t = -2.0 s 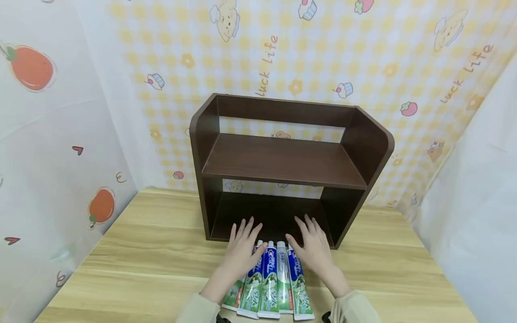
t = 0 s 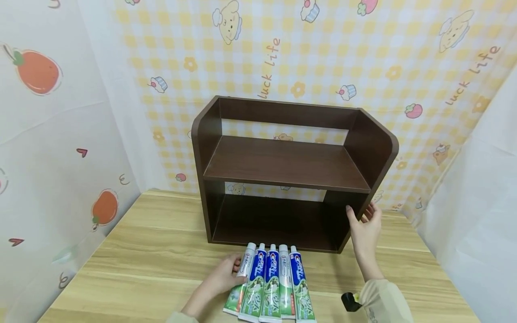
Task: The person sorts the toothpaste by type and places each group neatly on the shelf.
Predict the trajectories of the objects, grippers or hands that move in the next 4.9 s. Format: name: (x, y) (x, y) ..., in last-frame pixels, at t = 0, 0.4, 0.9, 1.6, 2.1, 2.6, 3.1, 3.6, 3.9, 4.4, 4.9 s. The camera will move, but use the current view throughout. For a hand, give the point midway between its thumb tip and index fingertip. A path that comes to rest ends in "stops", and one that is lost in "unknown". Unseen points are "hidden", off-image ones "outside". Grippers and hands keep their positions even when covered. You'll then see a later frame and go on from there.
silver and green toothpaste tube: (242, 279) (241, 279) (242, 278) (240, 274) (253, 257) (284, 239) (297, 226) (311, 223) stops
left hand: (242, 271) (242, 277) (241, 281) (238, 278) (250, 260) (280, 240) (295, 229) (305, 219) (306, 217) (309, 223) (308, 227)
right hand: (358, 203) (349, 212) (347, 222) (345, 222) (345, 224) stops

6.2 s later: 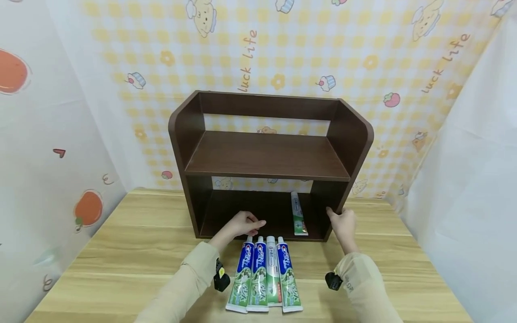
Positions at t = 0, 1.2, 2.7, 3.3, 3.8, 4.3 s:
blue and green Crest toothpaste tube: (242, 275) (242, 274) (244, 274) (257, 269) (268, 260) (279, 246)
left hand: (258, 225) (242, 264) (244, 276) (258, 268) (269, 257) (279, 242)

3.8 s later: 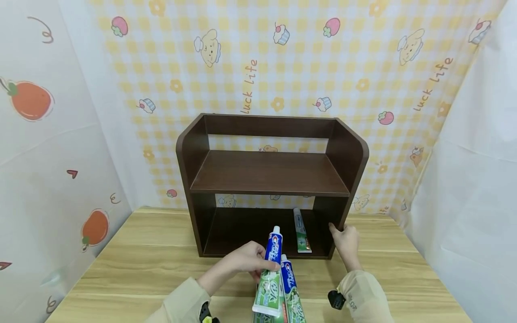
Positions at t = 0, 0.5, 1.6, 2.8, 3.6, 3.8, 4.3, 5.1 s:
blue and green Crest toothpaste tube: (271, 271) (280, 256) (298, 211) (311, 166) stops
left hand: (272, 271) (282, 255) (299, 211) (309, 163) (311, 160) (312, 160) (307, 169) (287, 216)

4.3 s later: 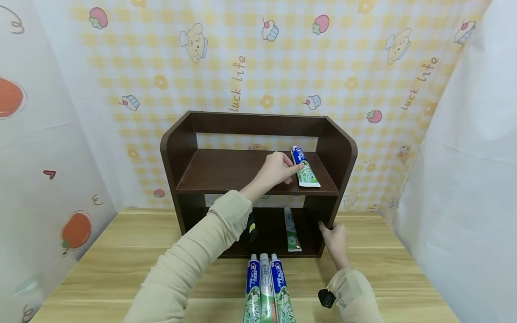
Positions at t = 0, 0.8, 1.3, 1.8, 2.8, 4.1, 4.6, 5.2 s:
blue and green Crest toothpaste tube: (253, 291) (253, 291) (253, 291) (253, 291) (255, 289) (254, 280) (253, 273) (252, 259)
left hand: (296, 168) (276, 216) (259, 248) (247, 278) (255, 283) (258, 282) (255, 274) (253, 258)

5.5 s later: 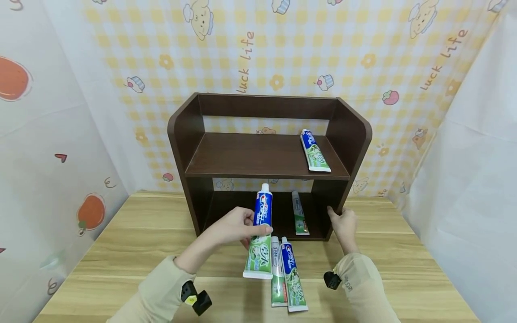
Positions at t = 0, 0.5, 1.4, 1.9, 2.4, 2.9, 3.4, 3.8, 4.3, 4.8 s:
blue and green Crest toothpaste tube: (261, 231) (268, 192) (270, 150) stops
left hand: (263, 231) (269, 193) (268, 147) (263, 148) (269, 174) (268, 234) (269, 252) (276, 264) stops

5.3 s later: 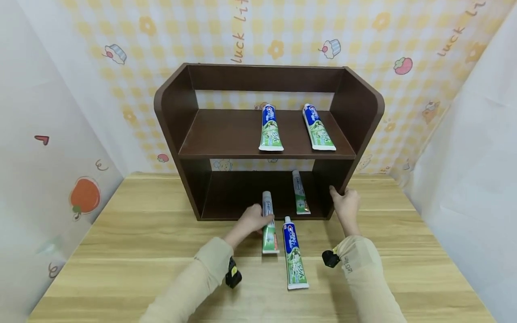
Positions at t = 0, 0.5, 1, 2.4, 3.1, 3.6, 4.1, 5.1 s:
silver and green toothpaste tube: (269, 223) (267, 200) (267, 197) stops
blue and green Crest toothpaste tube: (293, 253) (293, 253) (293, 253) (294, 255) (288, 255) (271, 250) (246, 238) (215, 167)
left hand: (267, 219) (265, 195) (264, 192) (289, 244) (290, 250) (275, 248) (249, 232) (215, 163)

